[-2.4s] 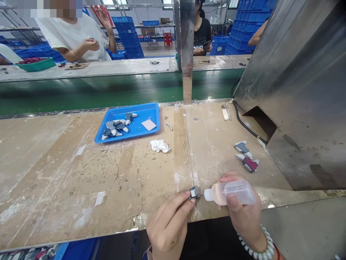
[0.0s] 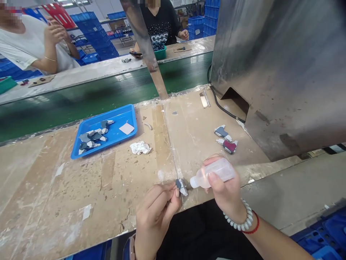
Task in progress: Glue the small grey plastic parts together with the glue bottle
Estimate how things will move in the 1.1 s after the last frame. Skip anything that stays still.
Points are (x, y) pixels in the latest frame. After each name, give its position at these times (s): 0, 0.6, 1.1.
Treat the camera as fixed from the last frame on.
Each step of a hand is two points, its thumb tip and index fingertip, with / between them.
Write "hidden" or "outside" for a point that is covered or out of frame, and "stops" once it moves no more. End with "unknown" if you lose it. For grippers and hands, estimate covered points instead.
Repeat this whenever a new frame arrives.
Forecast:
right hand: (204, 174)/(205, 168) (196, 180)/(201, 171) (197, 178)/(201, 171)

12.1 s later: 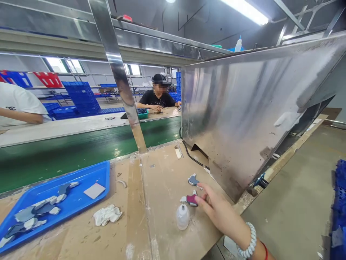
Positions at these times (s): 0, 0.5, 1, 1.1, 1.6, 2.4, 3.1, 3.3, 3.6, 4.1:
translucent glue bottle: (183, 217) (183, 217) (183, 217) (183, 217) (183, 217) (183, 217) (181, 234) (185, 232) (193, 224) (171, 225)
grey and white plastic part: (193, 181) (204, 185) outside outside outside outside outside outside outside outside
right hand: (199, 198)/(196, 187) (206, 193)/(205, 188) outside outside outside (190, 246)/(197, 214) (178, 245)/(179, 227) (181, 250)/(183, 225) (193, 237)/(191, 209) (177, 224)/(178, 211)

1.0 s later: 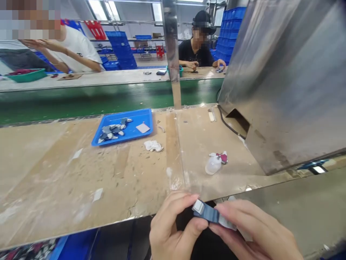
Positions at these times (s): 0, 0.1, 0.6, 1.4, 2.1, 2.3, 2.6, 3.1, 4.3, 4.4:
translucent glue bottle: (214, 165) (214, 165) (214, 165) (214, 165) (208, 172) (211, 172) (218, 170) (204, 162) (206, 178) (205, 178)
grey and white plastic part: (210, 213) (209, 215) (206, 223) (171, 192) (174, 179) (174, 179) (176, 182) stops
left hand: (207, 221)/(199, 198) (205, 225)/(196, 201) (198, 227)/(197, 215) (177, 191)/(181, 183) (170, 184)/(172, 183) (170, 185)/(174, 182) (169, 191)/(177, 185) (168, 190)/(179, 187) (172, 190)/(180, 188) (172, 191)/(180, 188)
right hand: (214, 223)/(214, 212) (211, 225)/(211, 212) (206, 231)/(199, 216) (212, 182)/(223, 165) (201, 179)/(204, 168) (204, 182)/(207, 169) (214, 178)/(216, 161) (209, 163)/(208, 157) (201, 174)/(205, 179) (201, 173)/(205, 179)

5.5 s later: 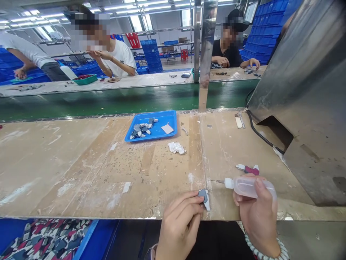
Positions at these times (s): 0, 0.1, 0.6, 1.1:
translucent glue bottle: (251, 187) (250, 186) (251, 190) (243, 182)
grey and white plastic part: (204, 198) (205, 199) (209, 196) (207, 191)
left hand: (199, 206)/(205, 214) (200, 209)/(206, 210) (208, 202)/(210, 200) (206, 195)/(206, 198)
right hand: (255, 178)/(248, 184) (254, 176)/(246, 181) (252, 180)/(245, 185) (242, 178)/(239, 175)

